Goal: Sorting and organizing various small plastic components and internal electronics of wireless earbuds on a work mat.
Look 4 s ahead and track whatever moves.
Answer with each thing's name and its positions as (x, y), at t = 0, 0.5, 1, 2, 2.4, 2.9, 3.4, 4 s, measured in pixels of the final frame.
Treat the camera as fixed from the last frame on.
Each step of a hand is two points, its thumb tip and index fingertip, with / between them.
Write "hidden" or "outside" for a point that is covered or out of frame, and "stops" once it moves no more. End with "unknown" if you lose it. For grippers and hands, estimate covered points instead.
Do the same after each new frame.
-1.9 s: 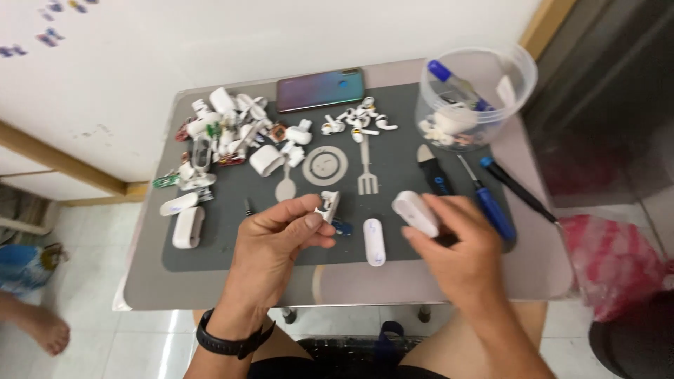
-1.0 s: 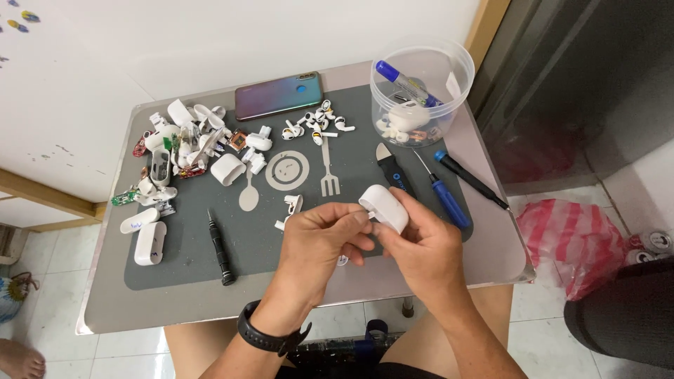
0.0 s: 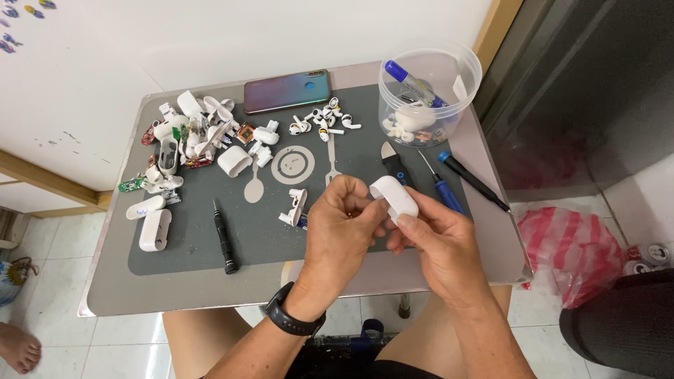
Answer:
white earbud case outer shell: (394, 198) (396, 197) (398, 199) (399, 199) (395, 200) (362, 200) stops
left hand: (383, 207)/(375, 201) (384, 206)/(367, 178) (389, 206)/(373, 175) (395, 204)/(395, 180) (387, 208)/(386, 180) (279, 292)/(292, 261) (101, 377)/(115, 372) (148, 275)/(151, 259)
right hand: (399, 219)/(397, 189) (403, 215)/(401, 187) (418, 207)/(405, 181) (421, 205)/(407, 178) (407, 220)/(415, 193) (371, 218)/(379, 194) (379, 214)/(389, 191) (482, 231)/(490, 233)

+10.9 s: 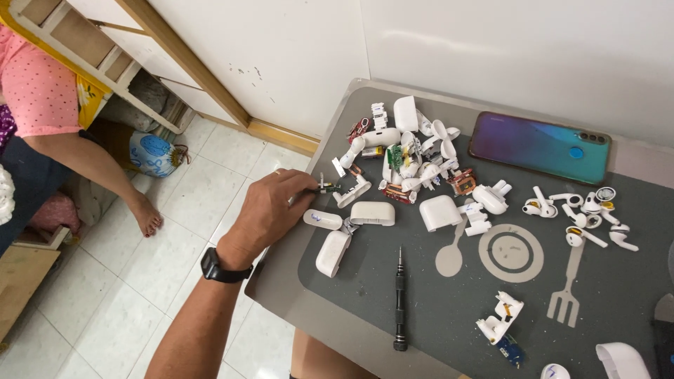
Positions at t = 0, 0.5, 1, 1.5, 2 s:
green circuit board with battery: (324, 187) (318, 183) (322, 209) (387, 282) (388, 282)
left hand: (311, 197)/(321, 186) (308, 193)/(312, 169) (312, 233)/(305, 192) (360, 300)/(369, 299) (375, 297)/(376, 271)

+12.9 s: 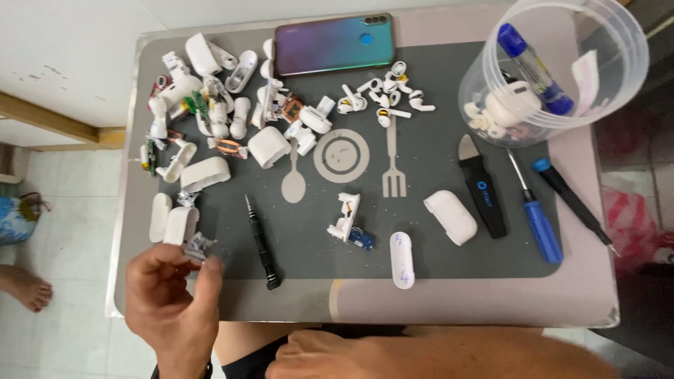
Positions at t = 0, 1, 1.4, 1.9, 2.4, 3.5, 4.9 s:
small silver metal hinge: (197, 248) (239, 243) (232, 245) (235, 246) (237, 242) (243, 225) (265, 250)
left hand: (214, 266)/(177, 257) (249, 264)/(229, 231) (242, 269)/(226, 232) (244, 266)/(230, 232) (247, 263)/(232, 229) (221, 236)/(237, 216) (239, 290)/(236, 251)
right hand: outside (414, 292)/(414, 270) (432, 274)/(429, 260) (434, 273)/(431, 254) (436, 272)/(431, 258) (460, 256)/(467, 263) (302, 263)/(288, 227)

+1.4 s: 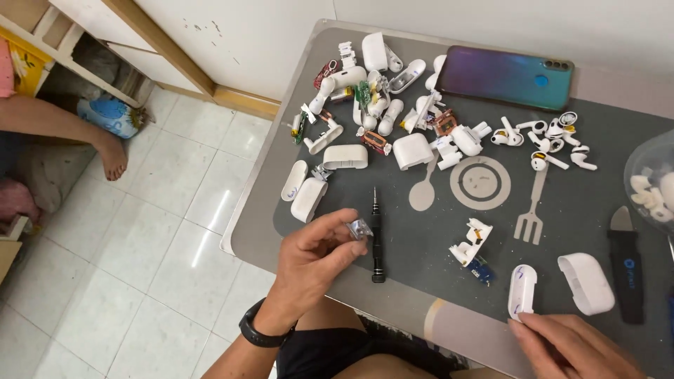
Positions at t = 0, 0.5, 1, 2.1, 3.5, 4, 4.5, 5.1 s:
small silver metal hinge: (359, 228) (368, 231) (366, 227) (394, 216) (420, 246) stops
left hand: (360, 253)/(358, 215) (367, 251)/(370, 217) (367, 249)/(367, 215) (372, 218)/(390, 206) (401, 272)/(417, 238) (393, 256)/(416, 231) (391, 251)/(414, 231) (392, 257)/(410, 242)
right hand: (523, 335)/(526, 321) (521, 335)/(525, 315) (523, 336)/(523, 319) (540, 330)/(546, 341) (430, 271)/(440, 234) (425, 269)/(438, 232) (422, 271)/(435, 235) (434, 269)/(438, 228)

